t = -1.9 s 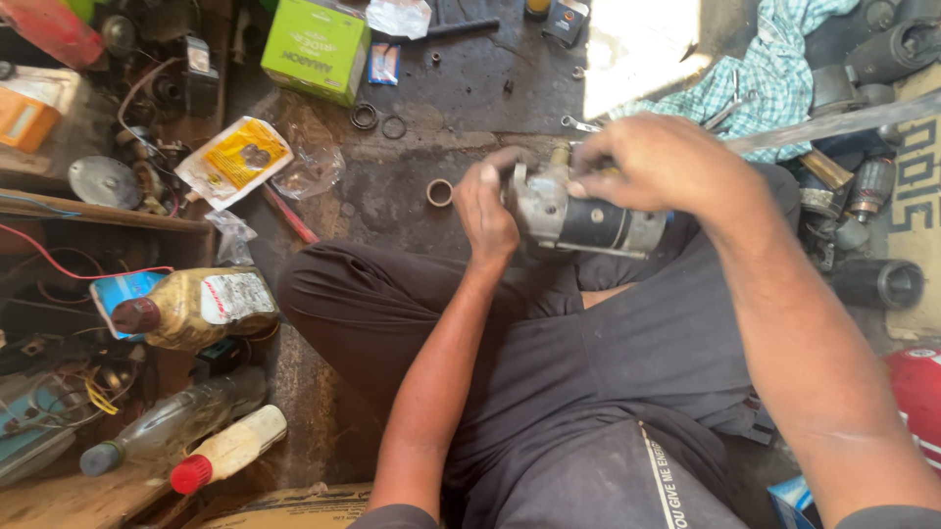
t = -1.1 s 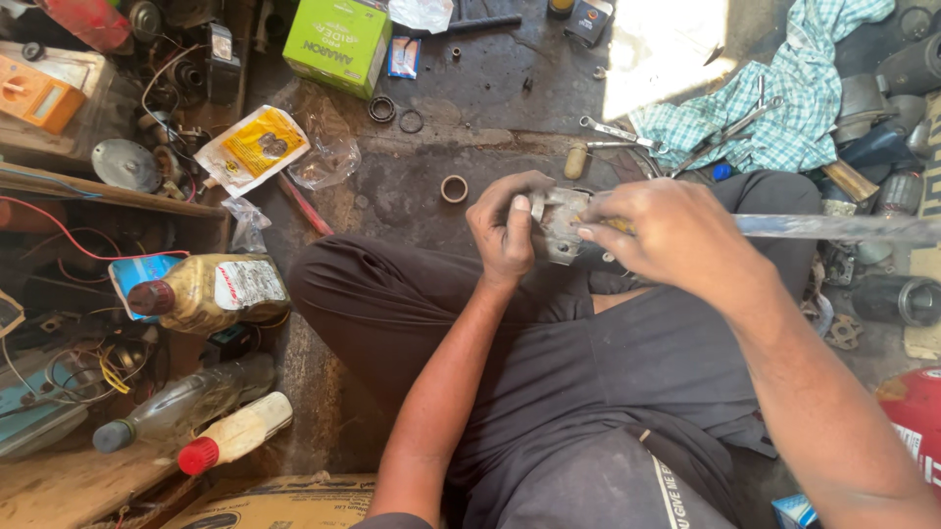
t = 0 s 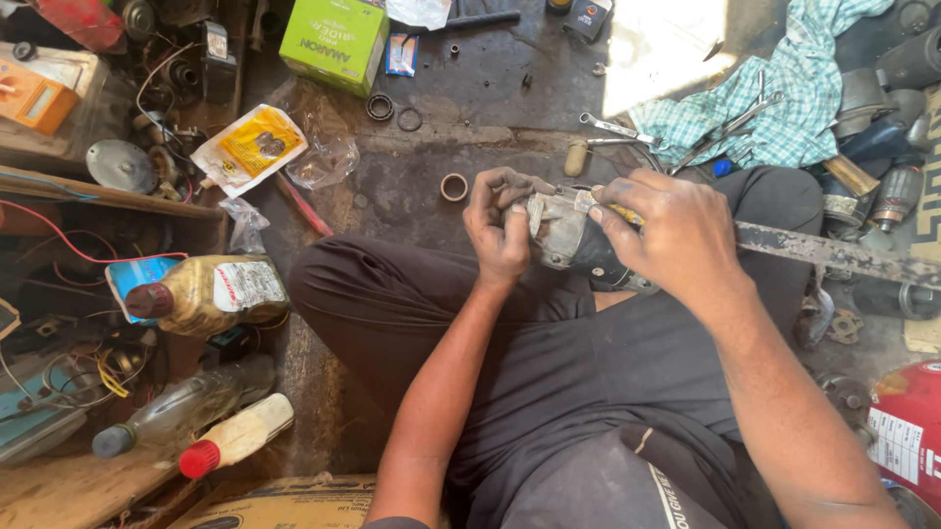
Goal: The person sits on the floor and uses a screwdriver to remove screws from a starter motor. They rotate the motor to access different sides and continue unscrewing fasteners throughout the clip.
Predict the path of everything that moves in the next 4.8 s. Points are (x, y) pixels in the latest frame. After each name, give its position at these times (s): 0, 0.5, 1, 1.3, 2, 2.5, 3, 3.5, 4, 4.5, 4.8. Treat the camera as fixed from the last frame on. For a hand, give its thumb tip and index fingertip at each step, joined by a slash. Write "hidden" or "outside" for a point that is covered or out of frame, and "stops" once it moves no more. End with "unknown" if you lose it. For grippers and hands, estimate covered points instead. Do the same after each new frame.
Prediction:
black and silver starter motor: (582, 240) (579, 242) (583, 246) (582, 246) (588, 247) (581, 237) (584, 233) (581, 231) (570, 223) stops
long flat metal blade with yellow end: (779, 242) (773, 255) (766, 242) (765, 247) (759, 215) (763, 249) (798, 275) (788, 281) (749, 275) (752, 290) (766, 283)
right hand: (602, 217)/(609, 204) (580, 216)/(586, 202) (580, 228)/(583, 209) (585, 233)/(589, 207) (571, 221)/(560, 202) (582, 220)/(579, 196) (599, 226)/(601, 202) (608, 234)/(606, 206) (600, 231)/(596, 202) (591, 242)/(590, 217) (593, 242)/(593, 222)

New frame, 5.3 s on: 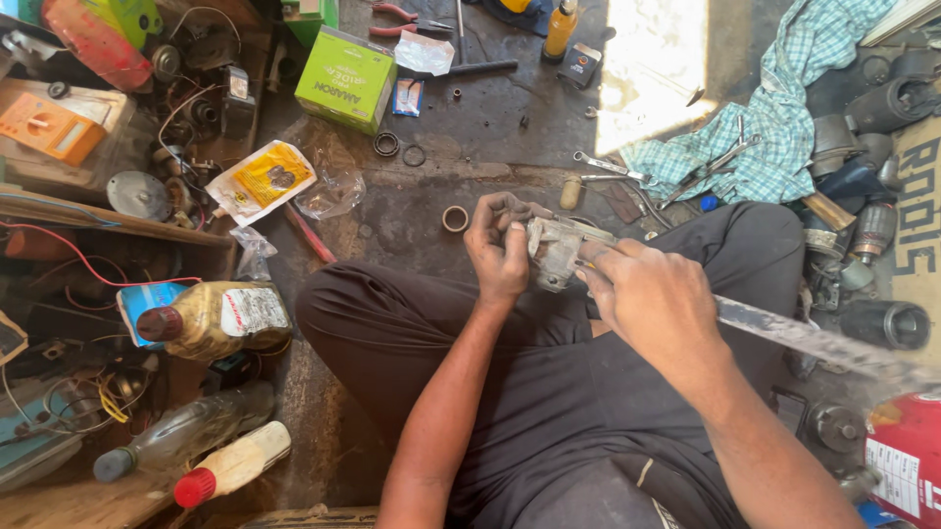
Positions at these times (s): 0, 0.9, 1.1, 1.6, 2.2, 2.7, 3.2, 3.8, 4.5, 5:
black and silver starter motor: (566, 257) (566, 257) (563, 257) (568, 265) (567, 267) (562, 269) (561, 264) (560, 260) (587, 266) (590, 262)
long flat metal blade with yellow end: (750, 319) (754, 317) (737, 308) (753, 314) (753, 288) (738, 277) (728, 277) (702, 299) (723, 258) hidden
right hand: (583, 274)/(581, 249) (591, 249)/(594, 236) (584, 243)/(585, 228) (576, 242)/(578, 221) (566, 236)/(564, 216) (560, 235)/(557, 211) (557, 233)/(552, 205) (564, 230)/(570, 201) (694, 250)/(699, 246) (660, 296)/(641, 285)

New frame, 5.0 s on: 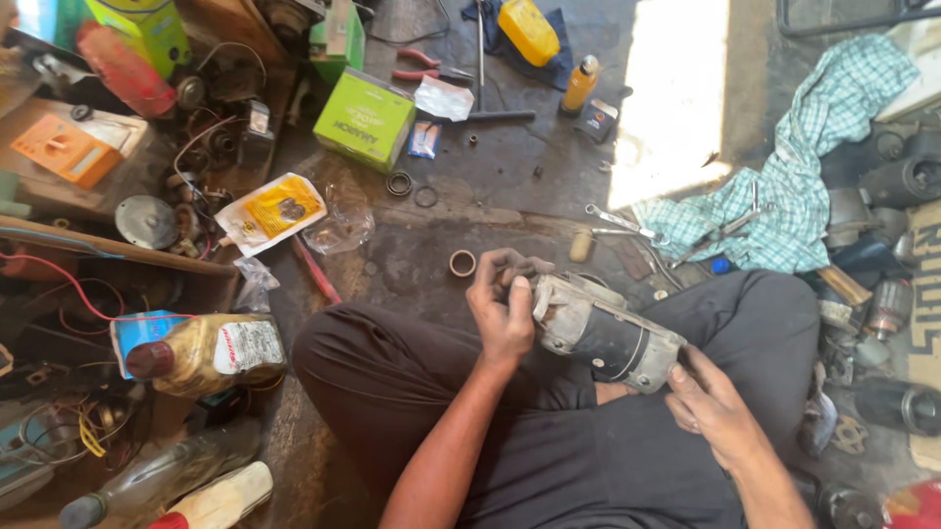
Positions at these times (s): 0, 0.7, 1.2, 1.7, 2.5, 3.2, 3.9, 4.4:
black and silver starter motor: (600, 331) (583, 335) (628, 316) (608, 314) (630, 325) (628, 324) (627, 325) (618, 318)
long flat metal blade with yellow end: hidden hidden hidden (779, 391) (718, 411) (850, 440) (921, 397) hidden
left hand: (518, 282)/(520, 262) (519, 276)/(536, 267) (533, 275)/(554, 250) (617, 358)/(591, 270) (643, 372)/(632, 272) (634, 370)/(627, 278) (641, 367)/(626, 281) (627, 363)/(596, 279)
right hand: (673, 371)/(653, 354) (634, 388)/(636, 349) (673, 350)/(717, 293) (596, 358)/(628, 270) (692, 417)/(694, 386) (669, 399)/(659, 366) (753, 350)/(744, 336) (809, 406)/(820, 393)

